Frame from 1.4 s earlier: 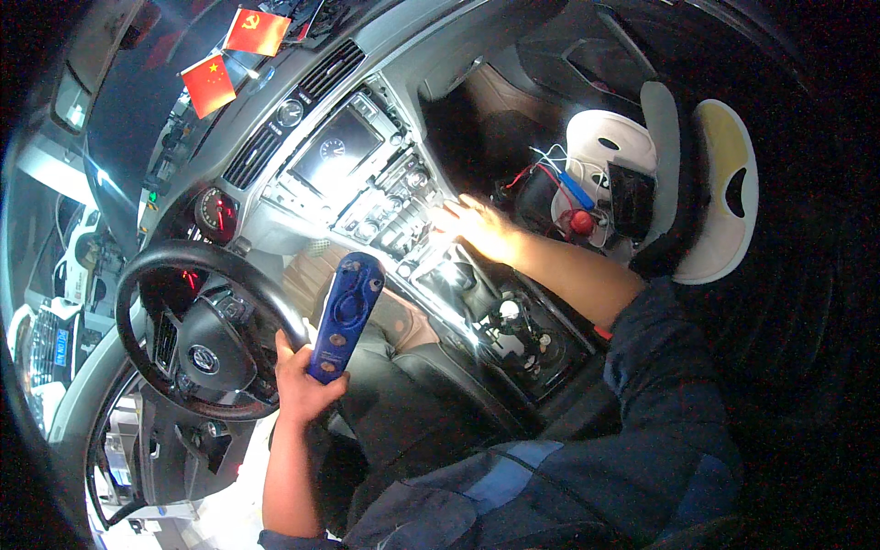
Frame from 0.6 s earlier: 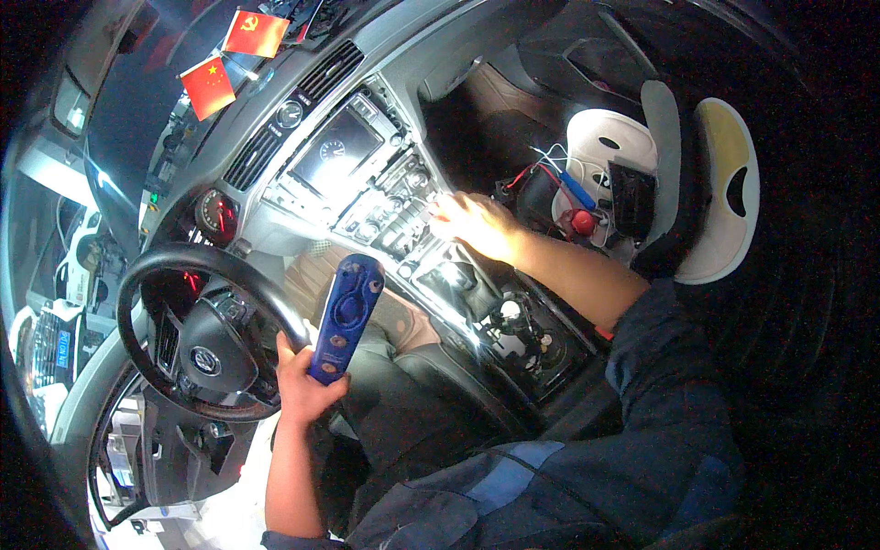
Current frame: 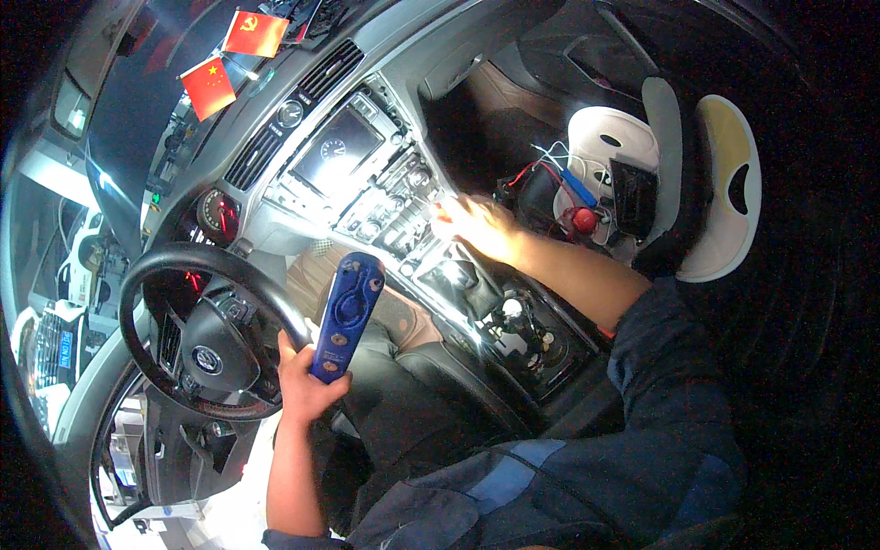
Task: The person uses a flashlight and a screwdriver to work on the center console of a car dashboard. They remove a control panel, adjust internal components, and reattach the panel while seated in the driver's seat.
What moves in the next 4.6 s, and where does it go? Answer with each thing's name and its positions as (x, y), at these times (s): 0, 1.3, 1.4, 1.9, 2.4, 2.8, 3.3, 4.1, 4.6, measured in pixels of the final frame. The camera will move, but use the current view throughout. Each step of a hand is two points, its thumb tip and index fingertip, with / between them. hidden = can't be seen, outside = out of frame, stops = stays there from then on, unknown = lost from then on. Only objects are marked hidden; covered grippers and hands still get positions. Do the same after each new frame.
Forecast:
blue flashlight: (348, 316) (347, 315) (348, 315) (339, 314) (339, 313) (338, 313) (348, 307) (389, 331) (382, 340)
orange-red handled screwdriver: (441, 209) (443, 205) (443, 203) (443, 215) (427, 220) (430, 219) (538, 166) hidden hidden
right hand: (447, 226)/(435, 209) (441, 222)/(438, 212) (453, 221)/(451, 212) (448, 235)/(436, 227) (433, 236)/(415, 224) (431, 236)/(419, 225) (541, 171)/(564, 166) (418, 187)/(413, 184) (408, 173)/(419, 199)

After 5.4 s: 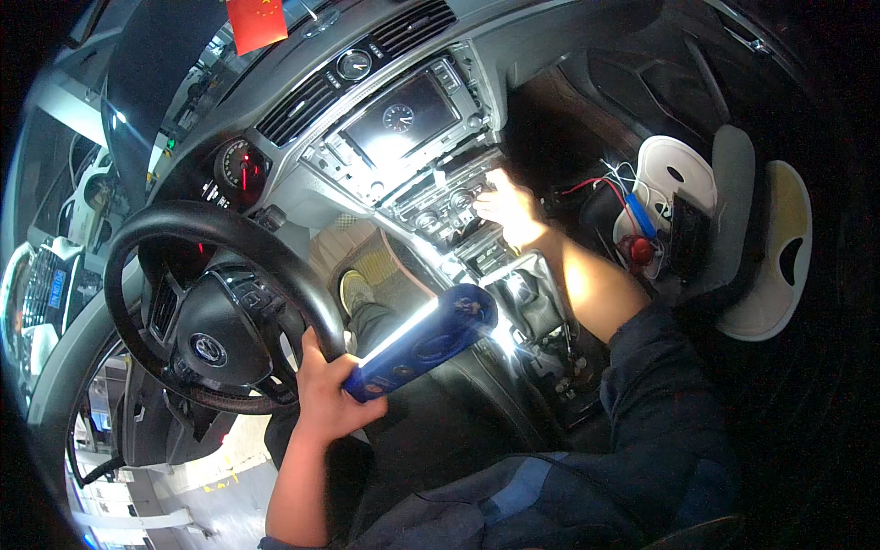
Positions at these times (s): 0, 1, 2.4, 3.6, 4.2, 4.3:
blue flashlight: (421, 345) (415, 346) (322, 328) (304, 316) stops
climate control panel with three knobs: (455, 203) (451, 205) (479, 193) (483, 208) stops
left hand: (377, 393)/(364, 365) (374, 391)/(361, 368) (360, 397)/(342, 356) (358, 399)/(336, 361) stops
right hand: (489, 170)/(480, 184) (462, 170)/(463, 179) (503, 138)/(507, 158) (519, 194)/(523, 154) (538, 145)/(513, 168) (537, 146)/(513, 169)

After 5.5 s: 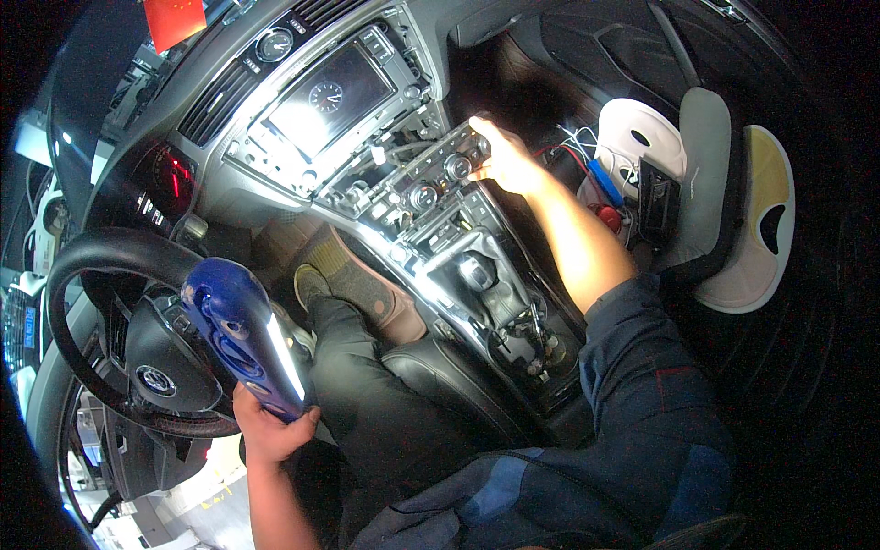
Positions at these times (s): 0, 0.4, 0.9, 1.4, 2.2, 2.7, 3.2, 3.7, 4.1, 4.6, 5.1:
blue flashlight: (247, 338) (252, 335) (262, 333) (263, 332) (257, 336) (426, 450) (449, 455) (490, 444) (480, 448) stops
left hand: (315, 411)/(279, 361) (314, 411)/(286, 373) (318, 412)/(292, 377) (318, 411)/(293, 376) (316, 411)/(289, 372) (376, 473)/(362, 453) (392, 469)/(399, 456) (450, 462)/(453, 450) (420, 340)/(416, 330) (364, 213)/(366, 206) (358, 199)/(375, 193)
right hand: (476, 121)/(463, 133) (488, 113)/(466, 136) (481, 116)/(469, 128) (470, 134)/(468, 149) (480, 124)/(483, 146) (483, 199)/(460, 155) (459, 165)/(468, 159) (464, 194)/(459, 161) (449, 165)/(476, 166) (444, 148)/(483, 160) (449, 141)/(485, 162)

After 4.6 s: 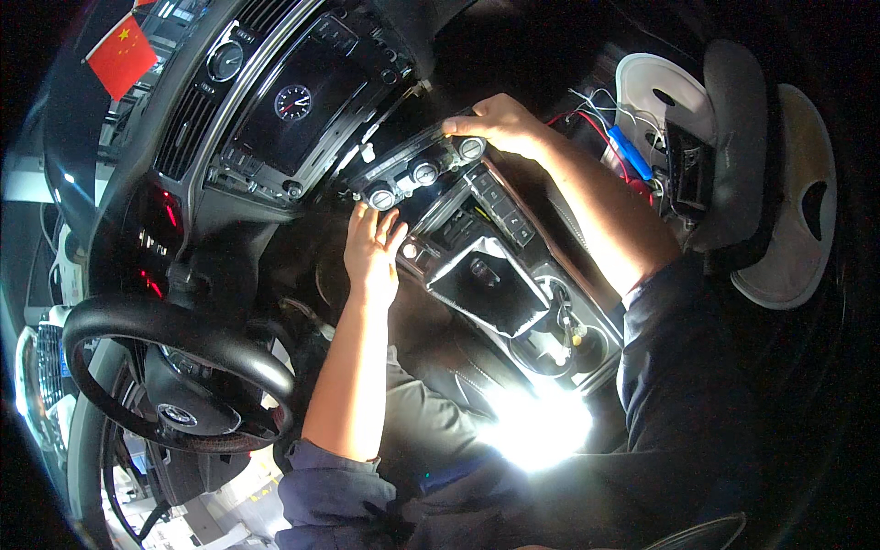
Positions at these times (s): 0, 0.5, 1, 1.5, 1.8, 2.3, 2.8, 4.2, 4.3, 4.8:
left hand: (367, 212)/(370, 201) (356, 199)/(376, 188) (351, 191)/(364, 185) (342, 188)/(353, 187) (347, 186)/(363, 182) (347, 186)/(361, 186) (377, 203)/(383, 193) (401, 195)/(409, 189) stops
right hand: (444, 129)/(491, 137) (449, 121)/(493, 138) (450, 116)/(493, 138) (452, 101)/(465, 128) (451, 107)/(464, 131) (451, 108)/(466, 133) (453, 101)/(461, 130) (457, 107)/(454, 131) (456, 107)/(454, 132) (451, 108)/(454, 138)

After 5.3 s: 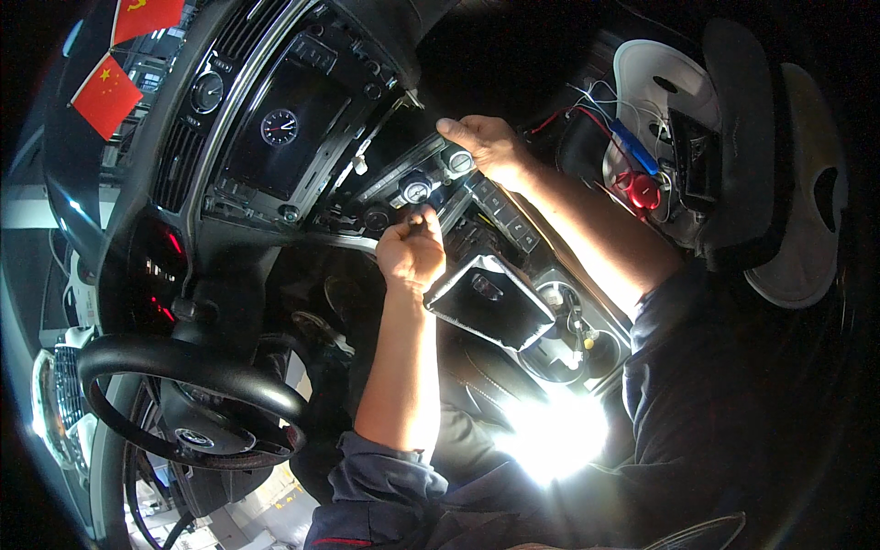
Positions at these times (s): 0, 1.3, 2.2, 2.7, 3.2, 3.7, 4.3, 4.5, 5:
blue flashlight: (523, 452) (523, 452) (523, 452) (523, 452) (523, 452) (523, 452) (523, 452) (523, 452) (543, 448)
left hand: (409, 218)/(411, 208) (439, 182)/(453, 181) (439, 182)/(443, 205) (438, 181)/(442, 204) (441, 182)/(452, 184) (448, 190)/(457, 192) (402, 319)/(416, 328) (386, 375)/(404, 382) (435, 441)/(466, 419)
right hand: (438, 123)/(447, 149) (439, 117)/(447, 147) (440, 113)/(449, 148) (440, 114)/(449, 147) (440, 116)/(448, 145) (440, 117)/(449, 147) (444, 138)/(470, 149) (437, 114)/(454, 115) (421, 492)/(412, 478)

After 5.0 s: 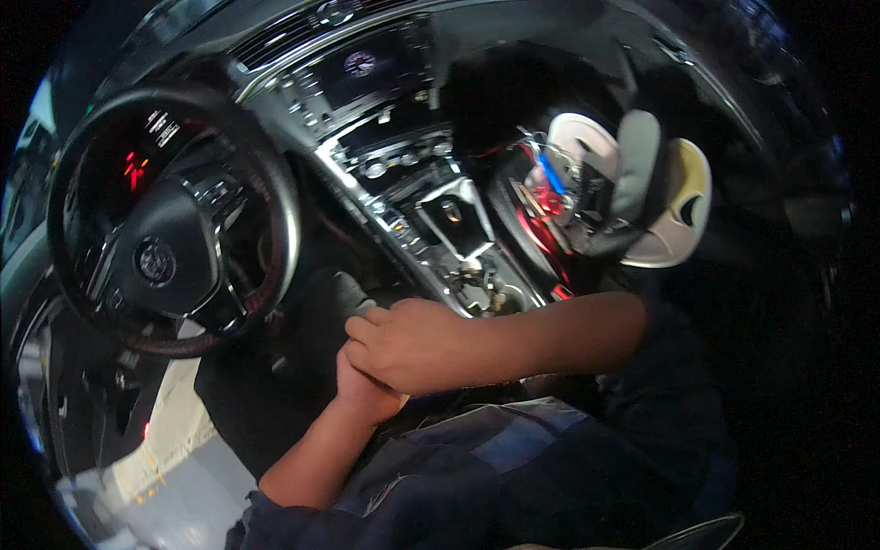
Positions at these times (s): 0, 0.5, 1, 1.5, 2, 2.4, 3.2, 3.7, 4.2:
blue flashlight: (474, 365) (489, 362) (457, 368) (375, 321) (425, 299) (369, 276) (329, 319) (309, 299) (404, 341)
left hand: (385, 339)/(412, 324) (465, 321)/(469, 314) (442, 407)/(440, 368) (394, 404)/(394, 377) (427, 383)/(413, 337) (396, 380)/(377, 333) (357, 427)/(330, 379) (361, 398)/(333, 358) (395, 402)/(380, 366)
right hand: (381, 371)/(373, 356) (483, 291)/(450, 301) (578, 208)/(567, 215) (592, 182)/(592, 199) (556, 227)/(557, 227) (505, 307)/(508, 304) (508, 293)/(507, 291) (659, 542)/(691, 549) (551, 418)/(527, 370)

